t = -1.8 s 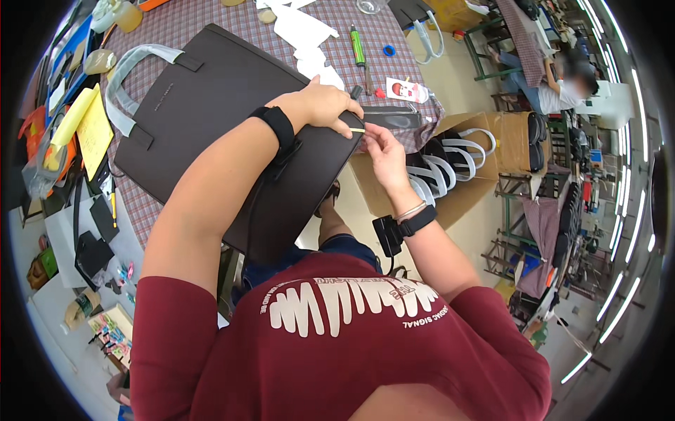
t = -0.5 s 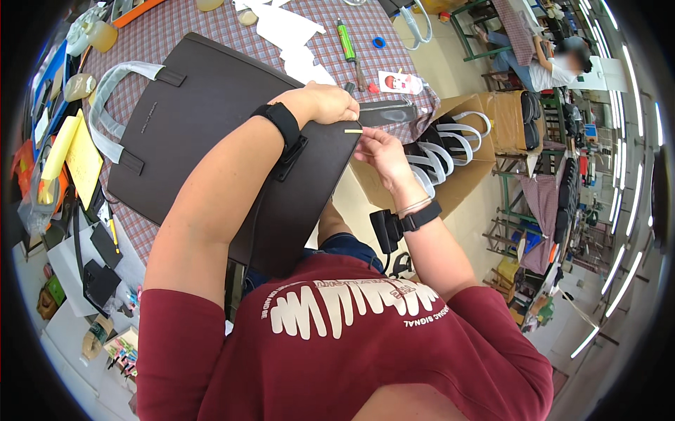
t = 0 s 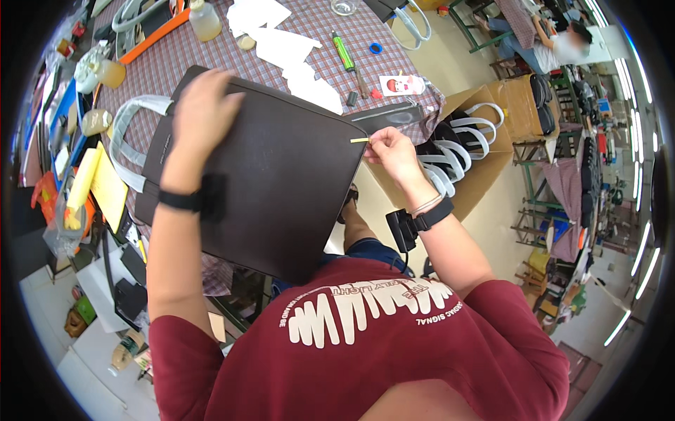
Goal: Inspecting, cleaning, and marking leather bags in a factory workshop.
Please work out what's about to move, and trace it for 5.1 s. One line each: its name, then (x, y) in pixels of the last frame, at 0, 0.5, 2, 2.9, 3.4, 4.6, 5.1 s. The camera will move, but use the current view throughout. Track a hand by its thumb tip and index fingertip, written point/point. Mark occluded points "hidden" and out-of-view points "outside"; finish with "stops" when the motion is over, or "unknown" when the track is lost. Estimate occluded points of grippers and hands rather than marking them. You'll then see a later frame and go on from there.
dark brown leather tote bag with wrapped handles: (258, 174) (238, 169) (234, 237) (167, 201) (170, 193) (222, 191) (207, 207)
thin wooden-handled metal tool: (360, 81) (360, 81) (360, 81) (360, 81) (356, 75) (338, 148) (322, 148)
left hand: (233, 94)/(228, 71) (102, 166)/(102, 157) (58, 320)/(56, 278) unknown
right hand: (373, 141)/(370, 139) (367, 132)/(368, 111) (312, 67)/(294, 55) (274, 98)/(268, 79) (346, 106)/(336, 102) (391, 207)/(354, 174) (370, 219)/(330, 168)

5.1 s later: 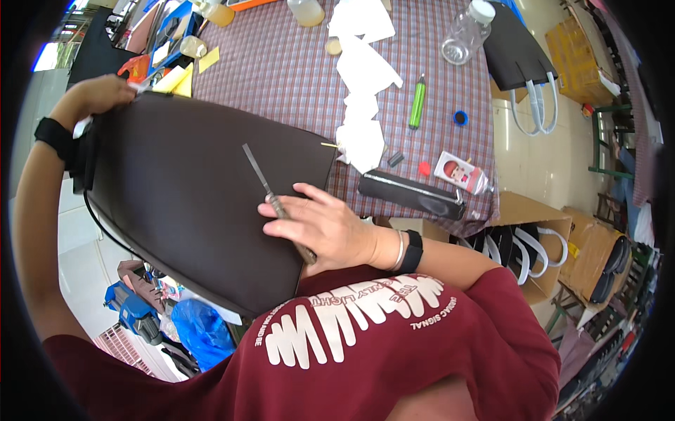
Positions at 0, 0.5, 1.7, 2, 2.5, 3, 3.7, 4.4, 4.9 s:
dark brown leather tote bag with wrapped handles: (200, 189) (215, 121) (228, 157) (230, 157) (229, 172) (221, 181) hidden hidden (223, 178)
thin wooden-handled metal tool: (280, 209) (286, 152) (503, 143) (495, 134) (458, 151) (389, 145) (382, 145) stops
left hand: (123, 103)/(132, 102) (140, 127)/(123, 105) (150, 183)/(135, 161) (149, 184)/(136, 163) (161, 199)/(134, 175) (170, 233)/(126, 204) unknown
right hand: (300, 276)/(270, 228) (280, 188)/(281, 150) (492, 126)/(488, 128) (478, 120)/(478, 125) (436, 138)/(432, 137) (377, 149)/(370, 158) (367, 151)/(362, 159) stops

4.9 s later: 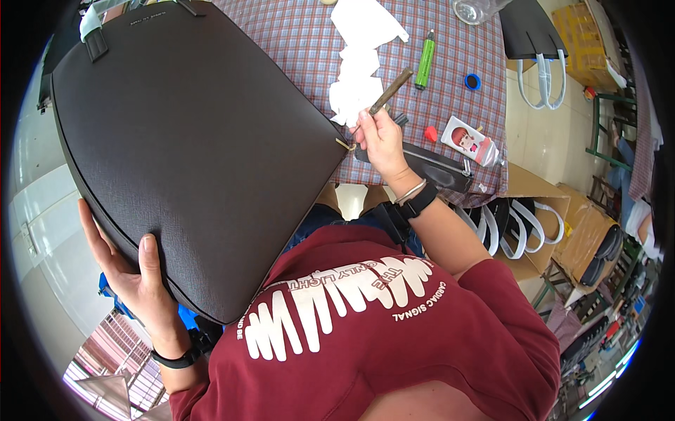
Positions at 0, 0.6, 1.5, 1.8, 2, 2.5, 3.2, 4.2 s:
thin wooden-handled metal tool: (378, 105) (377, 105) (378, 104) (378, 104) (380, 105) (384, 104) (507, 95) (386, 108)
right hand: (360, 114)/(356, 118) (360, 114)/(356, 116) (361, 113)/(357, 116) (361, 113)/(357, 117) (362, 114)/(358, 117) (367, 111)/(362, 115) (493, 86)/(487, 86) (370, 112)/(362, 122)

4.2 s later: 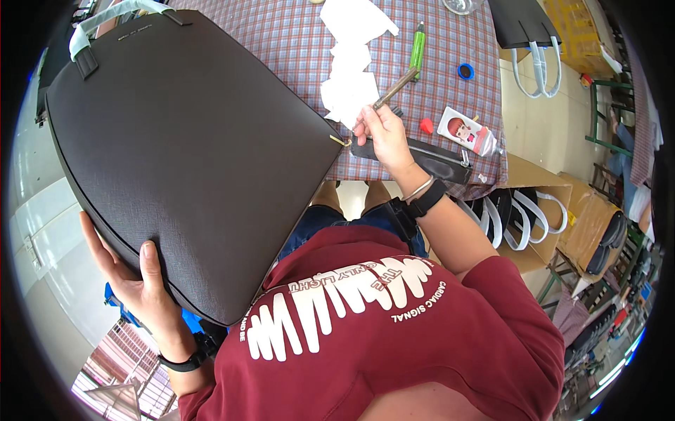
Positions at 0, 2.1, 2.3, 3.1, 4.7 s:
dark brown leather tote bag with wrapped handles: (190, 160) hidden hidden hidden (182, 148)
right hand: (364, 107)/(358, 117) (360, 109)/(354, 116) (358, 110)/(353, 118) (360, 110)/(353, 116) (318, 90)/(326, 82)

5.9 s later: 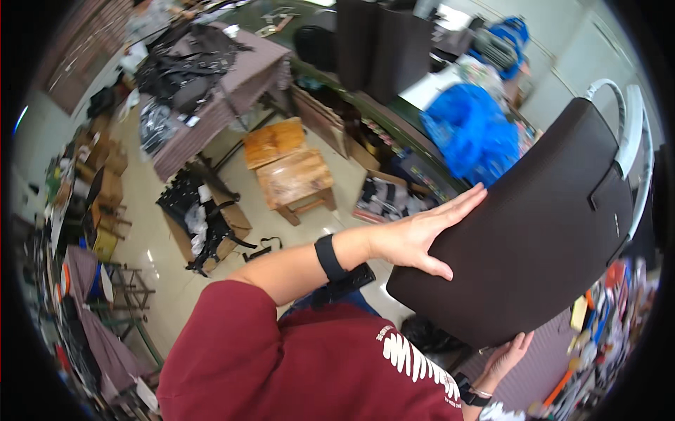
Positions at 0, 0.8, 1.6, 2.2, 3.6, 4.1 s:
dark brown leather tote bag with wrapped handles: (522, 237) (233, 108) (256, 123) (262, 125) (292, 103) (292, 103)
left hand: (447, 283)/(482, 192) (233, 172)/(229, 160) (251, 184)/(251, 177) (260, 176)/(254, 169) (358, 105)/(362, 87) (430, 22)/(420, 1)
right hand: (523, 333)/(531, 320) (311, 177)/(324, 165) (319, 184)/(332, 173) (317, 174)/(330, 167) (394, 190)/(398, 190) (445, 240)/(449, 238)

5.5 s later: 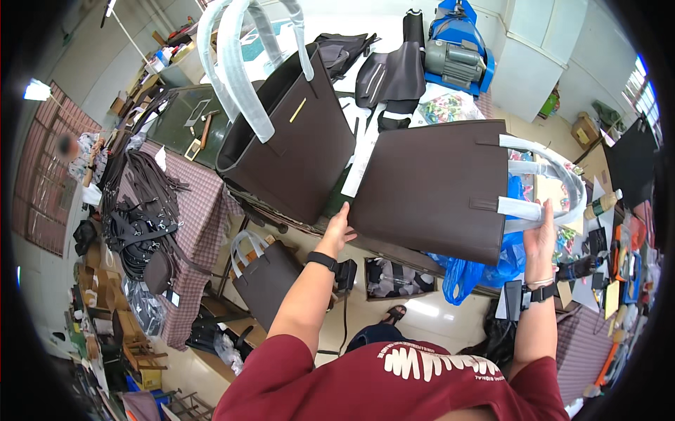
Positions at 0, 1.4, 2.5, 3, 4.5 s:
dark brown leather tote bag with wrapped handles: (430, 189) (574, 264) (536, 392) (539, 401) (571, 371)
left hand: (346, 202)/(348, 210) (441, 184)/(489, 165) (530, 399)/(513, 385) (534, 408)/(512, 384) (551, 367)/(553, 353)

